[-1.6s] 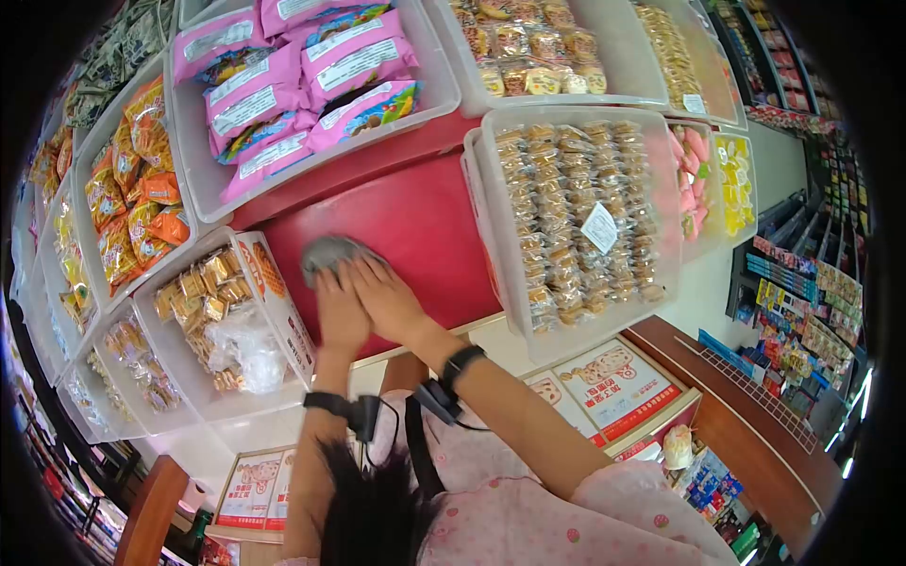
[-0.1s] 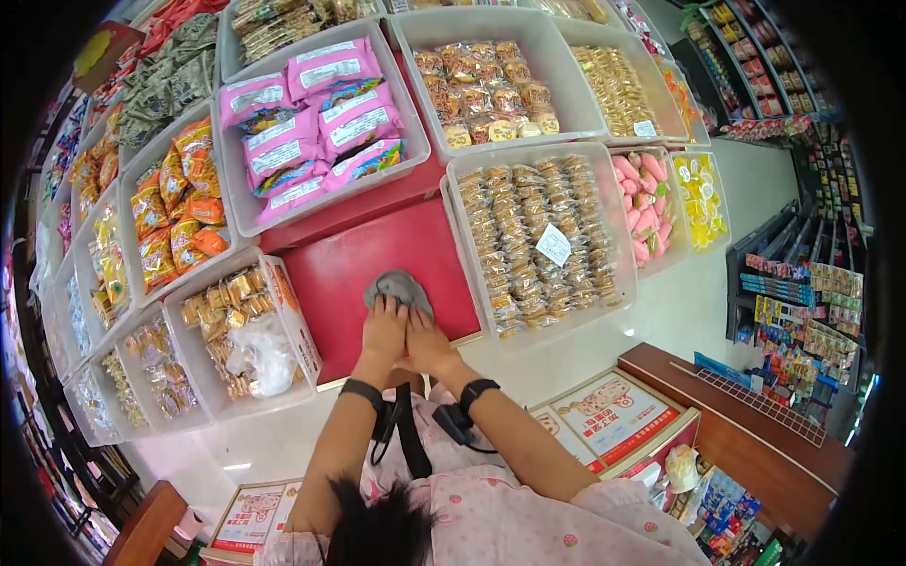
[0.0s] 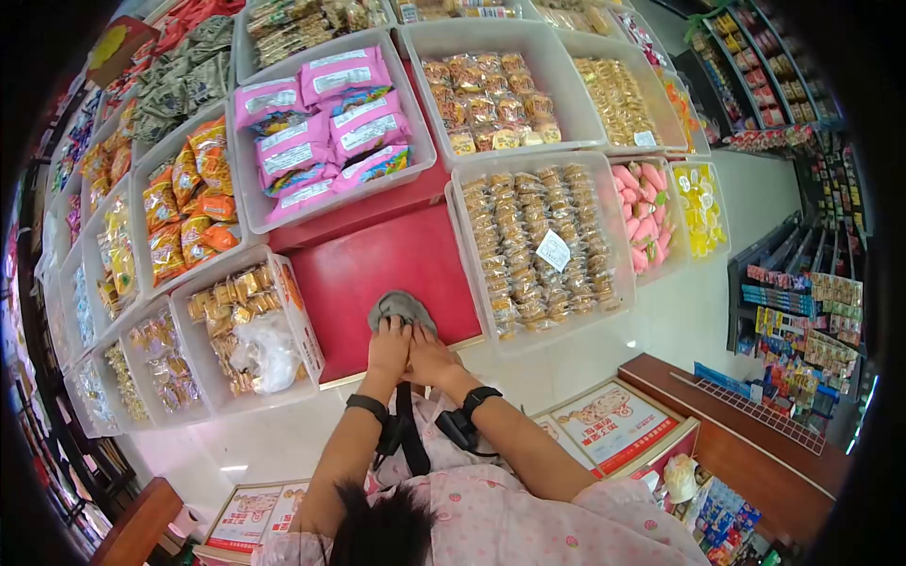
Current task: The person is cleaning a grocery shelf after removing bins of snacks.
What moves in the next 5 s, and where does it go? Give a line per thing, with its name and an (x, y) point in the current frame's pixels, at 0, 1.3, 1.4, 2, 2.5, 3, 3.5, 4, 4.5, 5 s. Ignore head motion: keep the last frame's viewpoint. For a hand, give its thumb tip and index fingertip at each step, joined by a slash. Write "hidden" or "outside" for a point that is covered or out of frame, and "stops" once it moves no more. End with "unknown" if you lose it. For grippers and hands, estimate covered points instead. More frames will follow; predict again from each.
gray cleaning cloth: (401, 311) (318, 255) (323, 251) (392, 228) (353, 232) (370, 235) (356, 297) (254, 345) stops
left hand: (403, 349)/(404, 332) (303, 256)/(308, 253) (311, 254)/(315, 247) (368, 232)/(371, 224) (348, 236)/(355, 232) (327, 239)/(338, 233) (361, 307)/(356, 301) (250, 354)/(233, 345) (484, 288)/(464, 281) (464, 297)/(454, 300)
right hand: (402, 372)/(410, 331) (336, 238)/(335, 238) (344, 238)/(344, 234) (409, 215)/(410, 214) (390, 220)/(395, 217) (374, 227)/(380, 220) (368, 316)/(361, 303) (623, 259)/(630, 246) (616, 236)/(625, 240) (629, 245)/(637, 257)

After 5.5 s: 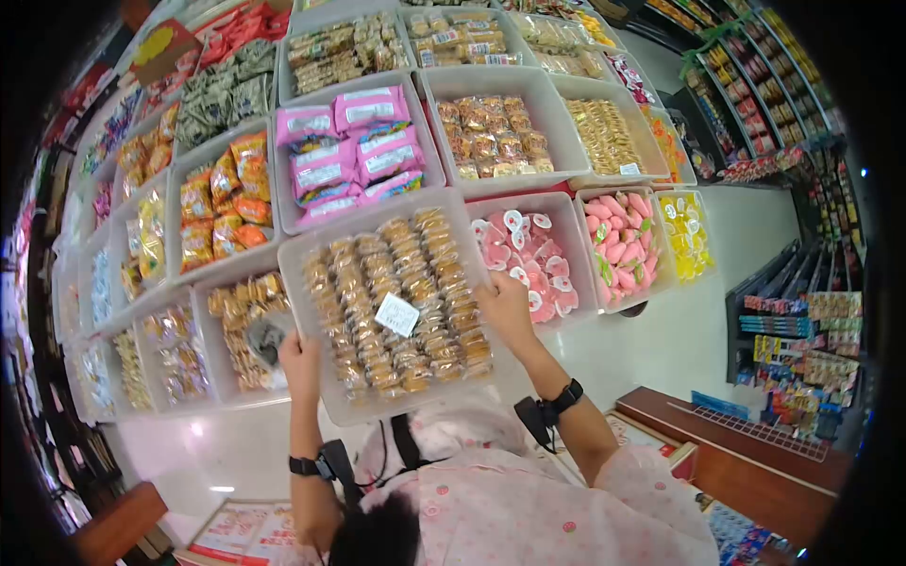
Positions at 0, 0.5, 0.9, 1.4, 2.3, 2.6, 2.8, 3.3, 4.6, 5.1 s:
small white paper label: (396, 314) (396, 314) (396, 314) (396, 314) (391, 309) (442, 278) (528, 286) (504, 388) hidden hidden
left hand: (318, 347)/(318, 347) (326, 335)/(322, 341) (328, 329)/(319, 336) (325, 329)/(317, 332) (344, 368)/(335, 373) (436, 382)/(432, 357) (437, 373)/(444, 354) (428, 362)/(439, 346) (451, 368)/(455, 361) (418, 376)/(421, 364)
right hand: (476, 287)/(491, 298) (465, 297)/(478, 302) (461, 297)/(474, 300) (459, 293)/(462, 297) (397, 305)/(402, 298) (457, 278)/(462, 275) (536, 290)/(538, 288) (496, 381)/(495, 375) (485, 372)/(475, 371) (466, 355)/(460, 362)

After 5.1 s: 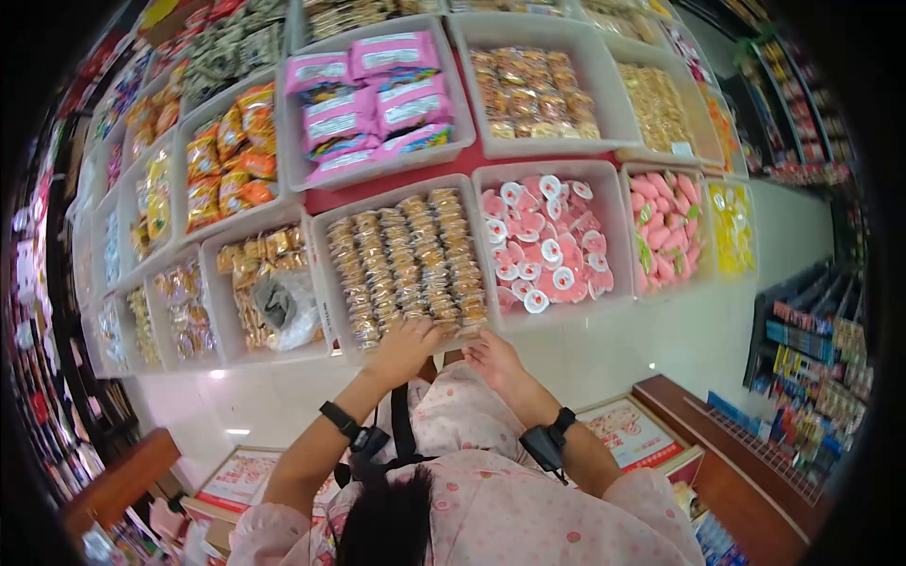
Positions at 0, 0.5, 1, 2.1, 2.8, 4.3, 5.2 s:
gray cleaning cloth: (275, 301) (275, 301) (275, 301) (275, 301) (275, 301) (237, 320) (305, 289)
clear bin of golden wrapped snacks with a plastic bag: (269, 289) (269, 289) (269, 289) (267, 305) (361, 293) (403, 262) (403, 262)
left hand: (425, 347)/(430, 336) (401, 354)/(406, 341) (260, 345)/(255, 344) (239, 375)/(246, 361) (287, 374)/(309, 364) (222, 328)/(233, 323) (252, 323)/(257, 315)
right hand: (482, 330)/(474, 335) (478, 328)/(470, 334) (440, 351)/(432, 356) (324, 374)/(322, 367) (426, 400)/(424, 383) (371, 260)/(418, 223) (294, 266)/(300, 261)

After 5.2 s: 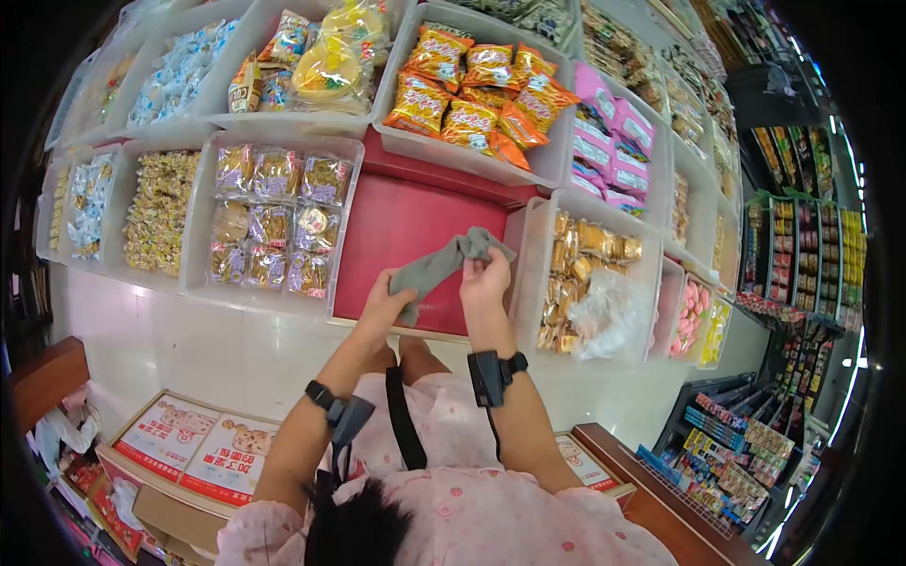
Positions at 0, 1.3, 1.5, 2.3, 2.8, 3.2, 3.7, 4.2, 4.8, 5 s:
gray cleaning cloth: (446, 263) (439, 230) (378, 239) (461, 231) (456, 233) (363, 197) (356, 199) (364, 210) (383, 224) (359, 214)
left hand: (416, 286)/(411, 275) (415, 239)/(414, 232) (374, 240)/(372, 235) (428, 246)/(427, 239) (413, 246)/(412, 239) (378, 237)/(363, 237) stops
right hand: (491, 244)/(491, 240) (452, 196)/(459, 190) (369, 183)/(371, 174) (473, 205)/(496, 203) (445, 194)/(466, 188) (360, 184)/(367, 171) (364, 190)/(369, 167) (373, 191)/(383, 170) (403, 211)/(411, 184) (370, 205)/(366, 178)

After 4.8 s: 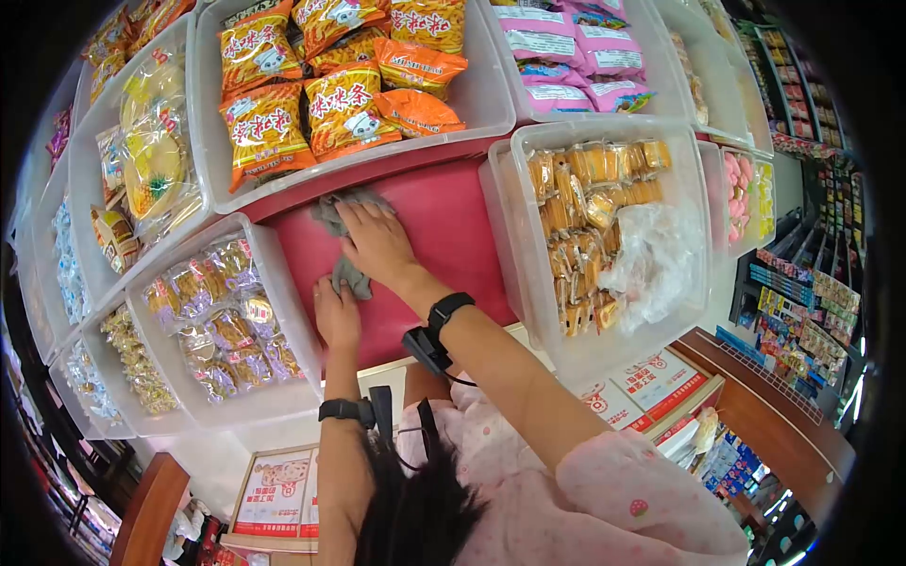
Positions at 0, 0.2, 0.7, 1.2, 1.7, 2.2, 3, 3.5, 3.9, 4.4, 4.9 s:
gray cleaning cloth: (348, 238) (322, 237) (390, 231) (381, 245) (395, 227) (365, 240) (360, 264) (312, 237) (374, 311) (347, 312) (399, 333)
left hand: (343, 283)/(332, 278) (341, 282)/(329, 277) (344, 282)/(339, 282) (373, 288)/(348, 278) (427, 313)/(420, 283) (417, 306)/(397, 266) (421, 321)/(400, 288) (393, 300)/(378, 275) (430, 357)/(409, 320) (427, 367)/(415, 342) (447, 376)/(430, 341)
right hand: (342, 242)/(333, 206) (304, 255)/(283, 229) (408, 204)/(423, 177) (337, 254)/(328, 242) (380, 251)/(385, 215) (320, 293)/(300, 269) (328, 323)/(310, 296) (301, 271)/(292, 230) (354, 359)/(337, 347) (351, 347)/(340, 341) (374, 354)/(374, 336)

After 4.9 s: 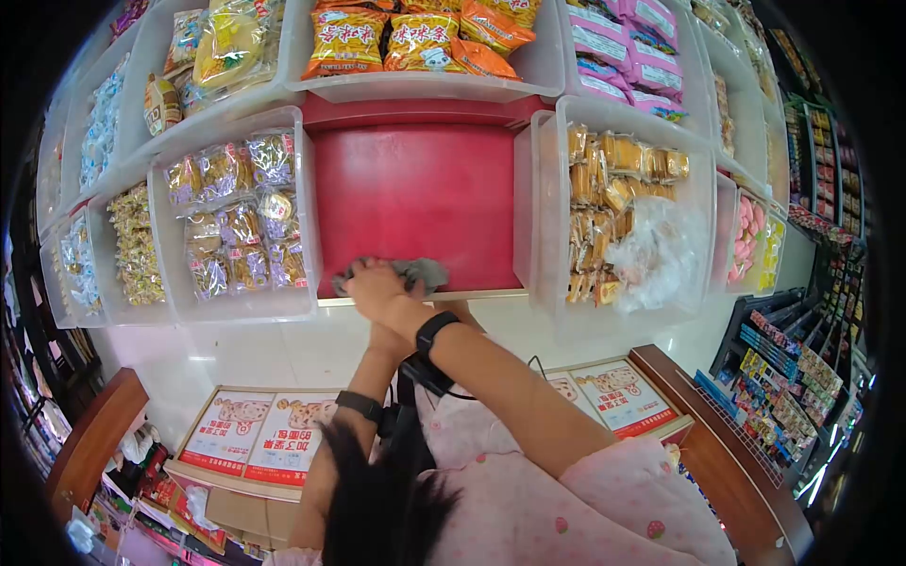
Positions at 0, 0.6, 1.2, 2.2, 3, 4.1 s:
gray cleaning cloth: (399, 276) (381, 281) (459, 273) (391, 186) (379, 199) (439, 190)
right hand: (369, 291)/(374, 274) (375, 294)/(360, 268) (434, 287)/(444, 277) (388, 184)/(403, 175) (375, 200)/(391, 189) (442, 208)/(456, 210)

